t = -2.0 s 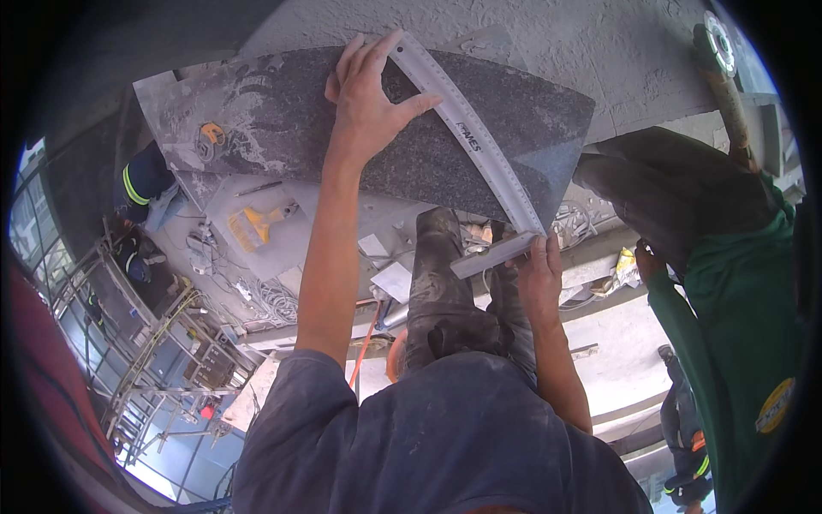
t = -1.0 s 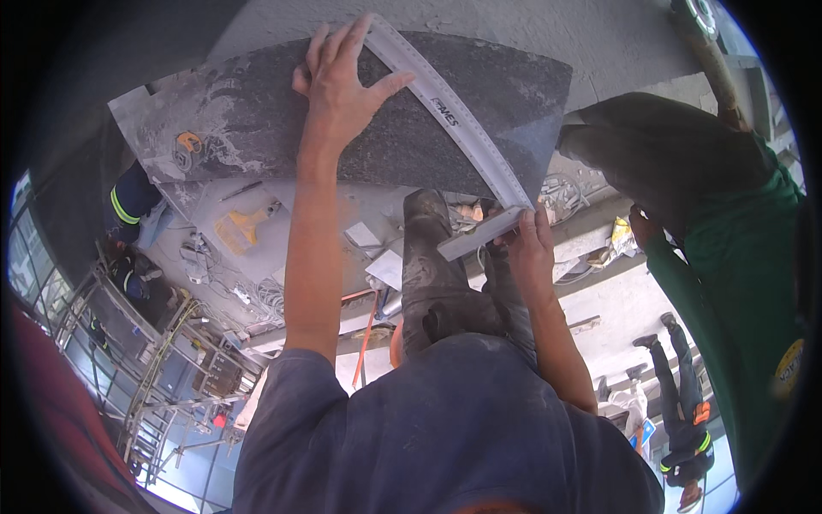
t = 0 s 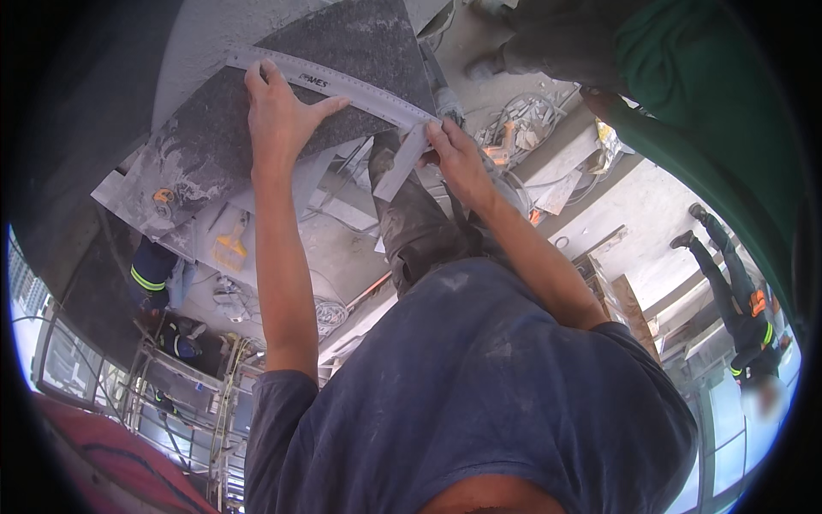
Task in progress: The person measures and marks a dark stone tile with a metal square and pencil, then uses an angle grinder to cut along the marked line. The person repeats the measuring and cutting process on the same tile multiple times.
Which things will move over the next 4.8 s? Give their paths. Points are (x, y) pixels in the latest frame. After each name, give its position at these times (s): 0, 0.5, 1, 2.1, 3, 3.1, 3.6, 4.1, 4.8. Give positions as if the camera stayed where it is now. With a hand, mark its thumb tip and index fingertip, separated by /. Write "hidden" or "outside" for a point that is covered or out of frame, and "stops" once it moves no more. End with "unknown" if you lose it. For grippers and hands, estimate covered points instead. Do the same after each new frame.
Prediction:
left hand: (342, 99)/(263, 65) (343, 98)/(263, 63) (344, 97)/(264, 62) (345, 101)/(266, 64) (268, 63)/(239, 53) stops
right hand: (431, 125)/(414, 132) (432, 123)/(416, 131) (433, 122)/(419, 130) (434, 123)/(417, 131) (450, 127)/(437, 128) (455, 128)/(441, 128) (456, 132)/(444, 129) (455, 130)/(441, 130) (452, 127)/(437, 129)

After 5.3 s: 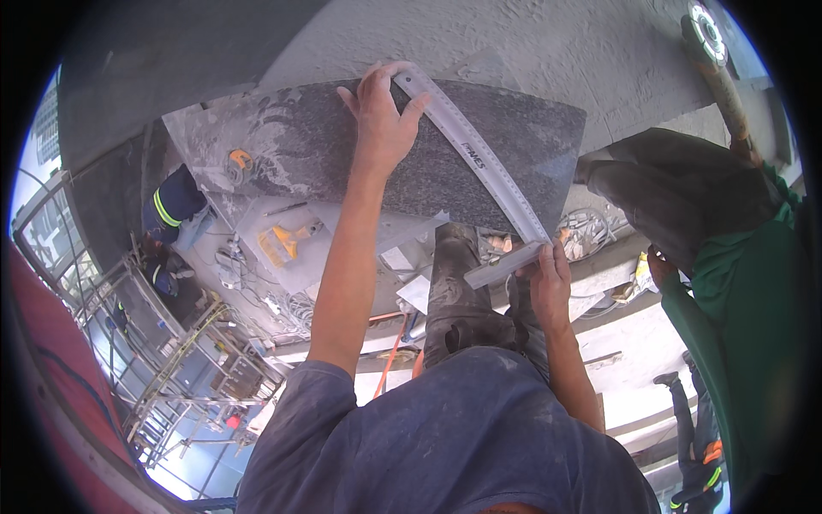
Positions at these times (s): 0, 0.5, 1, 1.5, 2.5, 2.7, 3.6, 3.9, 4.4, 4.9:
metal L-shaped square: (482, 164) (488, 157) (494, 160) (495, 168) (503, 164) (503, 157) (507, 160) (498, 153) (490, 155) (481, 154)
left hand: (429, 97)/(407, 68) (474, 147)/(428, 98) (488, 171)/(426, 91) (485, 172)/(438, 100) (482, 147)/(452, 100) (486, 129)/(458, 94) (499, 122)/(467, 91) (494, 123)/(461, 89) (481, 149)/(440, 93) (473, 158)/(422, 88)
right hand: (548, 244)/(532, 239) (549, 237)/(534, 235) (565, 221)/(564, 218) outside (667, 138)/(660, 123) (661, 121)/(654, 108) (418, 97)/(415, 83) (418, 150)/(421, 133) (495, 167)/(497, 154) (702, 135)/(727, 119)

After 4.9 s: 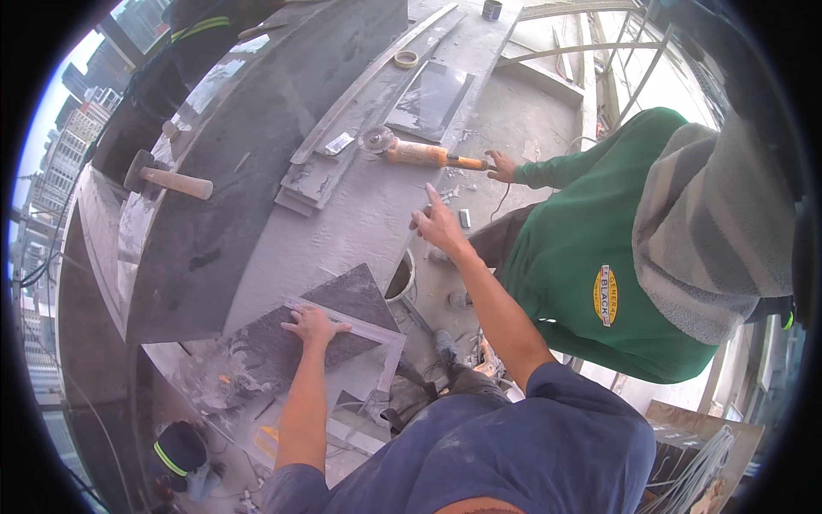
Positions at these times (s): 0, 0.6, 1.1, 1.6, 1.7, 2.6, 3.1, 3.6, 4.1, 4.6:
right hand: (416, 215)/(430, 185) (446, 254)/(437, 247) (503, 372)/(498, 375) (483, 368)/(477, 369) (482, 364)/(477, 366) (489, 315)/(485, 315) (478, 331)/(474, 331) (483, 333)/(479, 332) stops

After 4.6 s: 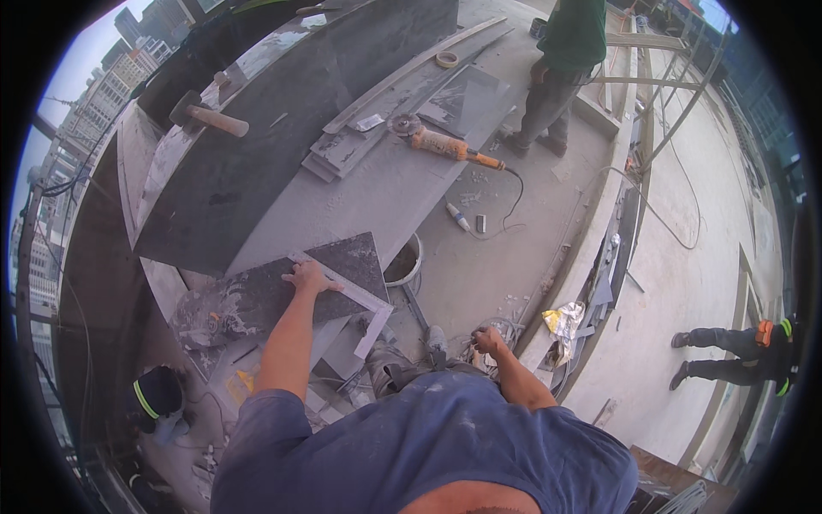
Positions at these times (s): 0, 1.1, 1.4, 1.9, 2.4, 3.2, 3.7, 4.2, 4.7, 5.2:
metal L-shaped square: (347, 288) (345, 275) (344, 273) (306, 239) (282, 233) (343, 260) (346, 275) (346, 281) (347, 277) (348, 273)
orange and black tape measure: (213, 319) (213, 319) (216, 320) (278, 411) (424, 433) (426, 436) (376, 439) (317, 407) (305, 369) (283, 319)
left hand: (340, 291)/(308, 263) (245, 309)/(223, 308) (229, 316)/(211, 316) (289, 395)/(273, 413) (436, 419)/(421, 434) (437, 425)/(423, 435) (387, 429)/(370, 438) (333, 402)/(308, 406) (325, 363)/(296, 363) (302, 317)/(274, 317)
right hand: (474, 333)/(470, 334) (374, 293)/(375, 290) (374, 292)/(377, 290) (336, 251)/(350, 246) (309, 230)/(324, 223) (375, 275)/(380, 275) (377, 292)/(381, 292) (375, 297)/(382, 299) (374, 293)/(379, 296) (375, 287)/(379, 289)

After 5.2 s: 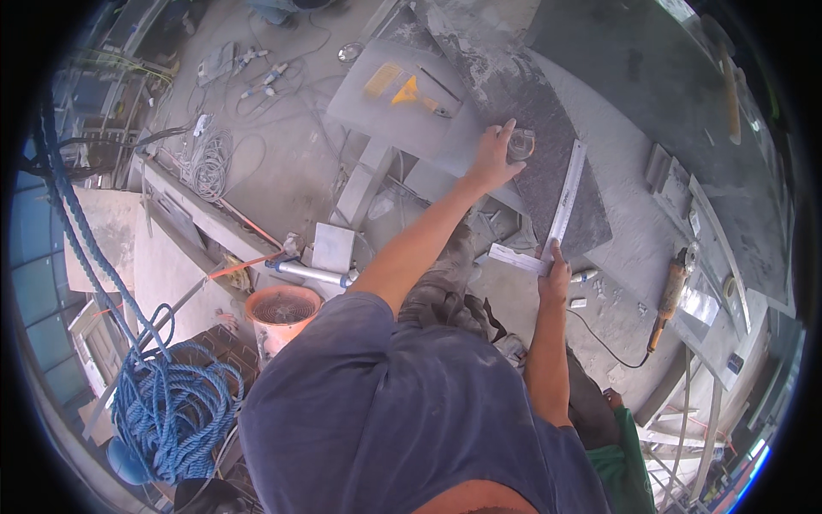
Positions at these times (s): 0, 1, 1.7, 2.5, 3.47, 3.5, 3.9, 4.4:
metal L-shaped square: (564, 208) (584, 231) (586, 233) (572, 219) (529, 91) (540, 93) (471, 27) hidden
yellow paintbrush: (403, 90) (318, 56) (391, 95) stops
left hand: (515, 162)/(510, 126) (324, 67)/(331, 49) (385, 127)/(390, 120) (318, 240)/(319, 243) (283, 239)/(282, 241) (282, 240)/(281, 242) (256, 177)/(261, 178) (215, 180)/(221, 181)
right hand: (555, 242)/(549, 242) (565, 259)/(556, 264) (565, 270)/(563, 272) (554, 250)/(554, 261) (482, 95)/(480, 106) (490, 99)/(492, 112) (412, 33)/(424, 30) (277, 94)/(282, 98)

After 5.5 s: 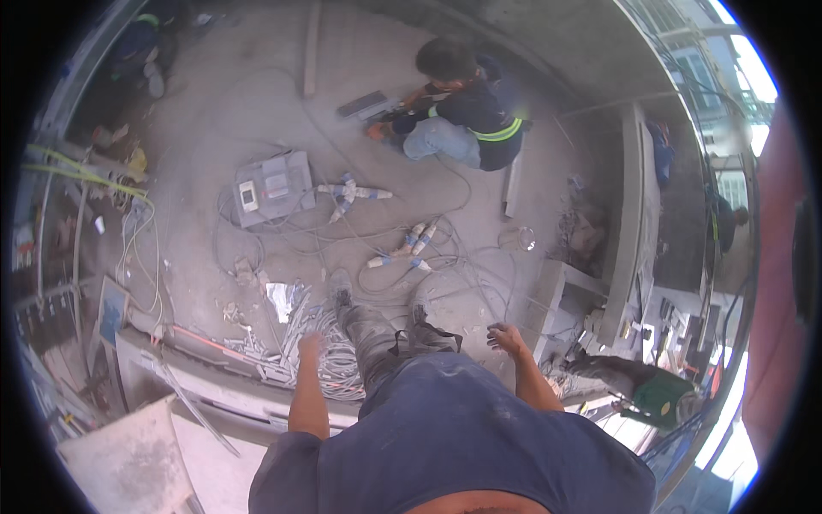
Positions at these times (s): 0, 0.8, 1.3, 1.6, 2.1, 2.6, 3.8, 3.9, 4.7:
metal L-shaped square: hidden (648, 311) (648, 311) (648, 311) (648, 311) (648, 311) (648, 311) (648, 311) (660, 300)
left hand: (318, 332)/(320, 330) (415, 272)/(414, 272) (467, 317)/(463, 316) (495, 310)/(491, 309) (525, 307)/(519, 306) (556, 304)/(552, 303) (636, 329)/(643, 321) (637, 327)/(644, 316) (648, 319)/(653, 307)
right hand: (489, 329)/(485, 327) (453, 400)/(448, 398) (500, 405)/(498, 400) (459, 417)/(456, 415) (544, 395)/(540, 391) (606, 384)/(605, 380) (595, 379)/(592, 377) (597, 378)/(594, 376) (611, 378)/(609, 376)

